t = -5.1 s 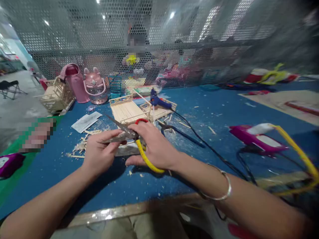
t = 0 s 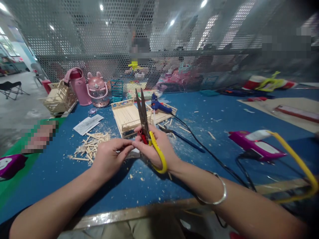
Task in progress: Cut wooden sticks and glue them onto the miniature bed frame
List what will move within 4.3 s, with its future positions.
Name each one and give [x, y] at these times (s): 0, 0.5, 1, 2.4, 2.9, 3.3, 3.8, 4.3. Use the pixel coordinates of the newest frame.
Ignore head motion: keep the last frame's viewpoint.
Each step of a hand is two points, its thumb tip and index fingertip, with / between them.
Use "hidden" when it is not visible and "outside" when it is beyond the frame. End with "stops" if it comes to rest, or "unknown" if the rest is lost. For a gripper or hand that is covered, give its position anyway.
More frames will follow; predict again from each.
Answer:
scissors with yellow and red handles: [148, 135] [150, 133] [151, 134] [138, 141] stops
thin wooden stick: [131, 144] [134, 140] [135, 140] [124, 141] [124, 140] [125, 141] [125, 141] [124, 145]
left hand: [131, 145]/[135, 143] [131, 143]/[137, 141] [133, 145]/[139, 143] [128, 137]/[124, 142] stops
right hand: [132, 142]/[135, 132] [133, 140]/[138, 129] [133, 141]/[138, 129] [127, 160]/[128, 133] [127, 166]/[127, 135] [127, 171]/[127, 134] [127, 173]/[127, 135] [127, 171]/[129, 136]

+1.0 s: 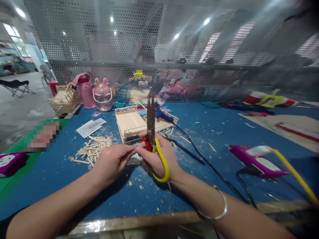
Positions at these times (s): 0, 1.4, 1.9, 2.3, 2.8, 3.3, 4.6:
scissors with yellow and red handles: [153, 143] [139, 148] [139, 149] [140, 150] [140, 150] [140, 151] [202, 175]
thin wooden stick: [137, 147] [126, 147] [127, 147] [127, 148] [127, 148] [126, 151] [132, 145]
left hand: [134, 152]/[140, 150] [131, 144]/[127, 149] [130, 144]/[128, 150] [130, 144]/[128, 152] [130, 144]/[127, 152] [131, 146]/[127, 151] [134, 145]/[134, 149]
right hand: [135, 149]/[140, 137] [128, 167]/[130, 139] [128, 173]/[129, 141] [127, 178]/[129, 141] [127, 180]/[129, 142] [127, 178]/[131, 143] [208, 184]/[203, 174]

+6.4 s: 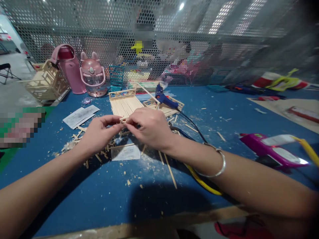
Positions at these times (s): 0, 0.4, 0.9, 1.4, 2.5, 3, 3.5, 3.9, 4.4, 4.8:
thin wooden stick: [124, 121] [124, 120] [124, 119] [129, 118] [126, 118] [130, 118] [125, 119] [123, 119] [125, 118] [127, 118]
right hand: [126, 122]/[129, 125] [127, 121]/[127, 124] [126, 122]/[127, 125] [137, 124]/[133, 125] [132, 117]/[128, 117] [138, 111]/[134, 112] [131, 121]/[128, 122] [130, 122]/[127, 121] [131, 117]/[129, 119] [134, 118]/[128, 114]

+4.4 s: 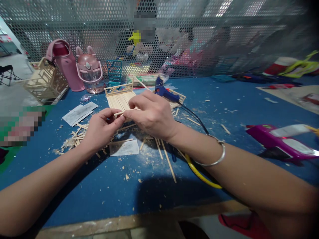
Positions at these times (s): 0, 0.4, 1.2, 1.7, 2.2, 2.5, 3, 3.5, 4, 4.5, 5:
thin wooden stick: [122, 113] [124, 113] hidden hidden [125, 128] [123, 126] [123, 123] [127, 112] [123, 113] stops
left hand: [125, 117]/[125, 116] [125, 117]/[125, 116] [103, 105]/[104, 99] [112, 115]/[110, 112] [127, 128]/[126, 136] [125, 124]/[125, 135] [120, 121]/[116, 126] [125, 119]/[121, 104] [122, 119]/[116, 104] stops
right hand: [127, 111]/[127, 114] [131, 113]/[124, 108] [134, 134]/[130, 140] [135, 131]/[132, 134] [126, 127]/[124, 130] [125, 126]/[123, 128] [125, 122]/[126, 124] [126, 113]/[126, 119] [122, 115]/[122, 119] stops

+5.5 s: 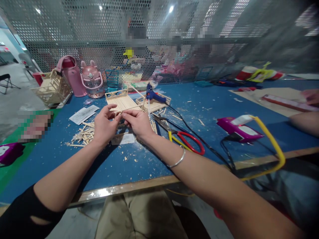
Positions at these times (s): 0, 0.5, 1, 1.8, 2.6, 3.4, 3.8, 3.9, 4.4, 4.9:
left hand: [123, 115]/[117, 106] [123, 115]/[118, 107] [123, 116]/[118, 105] [123, 115]/[117, 105] [123, 116]/[117, 104] [124, 116]/[119, 101] [125, 115]/[117, 101] [125, 115]/[117, 102] [124, 116]/[116, 102] [121, 115]/[115, 100]
right hand: [121, 114]/[120, 114] [122, 112]/[121, 115] [122, 111]/[122, 115] [123, 113]/[123, 115] [122, 114]/[121, 115] [122, 113]/[124, 111] [122, 113]/[121, 112] [123, 112]/[121, 112] [123, 113]/[120, 112] [131, 109]/[132, 111]

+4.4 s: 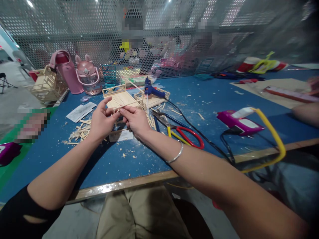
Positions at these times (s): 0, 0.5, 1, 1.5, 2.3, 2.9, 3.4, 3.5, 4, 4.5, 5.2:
scissors with yellow and red handles: [170, 127] [170, 127] [170, 127] [170, 127] [170, 127] [169, 126] [178, 122] [185, 110] [141, 103] [144, 104] [139, 110]
thin wooden stick: [124, 106] [124, 106] [123, 105] [123, 105] [122, 109] [124, 109] [123, 107] [123, 105] [127, 113] [126, 114] [126, 110]
left hand: [122, 113]/[113, 98] [119, 112]/[111, 96] [107, 116]/[118, 107] [107, 116]/[116, 105] [121, 113]/[123, 110] [121, 107]/[121, 115] [120, 108]/[118, 111] [121, 107]/[119, 112] [125, 115]/[127, 116] [123, 113]/[125, 115] [120, 108]/[121, 113]
right hand: [120, 109]/[117, 109] [128, 105]/[130, 107] [129, 104]/[131, 105] [130, 102]/[133, 103] [121, 108]/[123, 113] [171, 131]/[170, 124] [186, 134]/[177, 118] [178, 127]/[174, 110] [124, 113]/[130, 104] [128, 114]/[133, 103] [133, 117]/[128, 110]

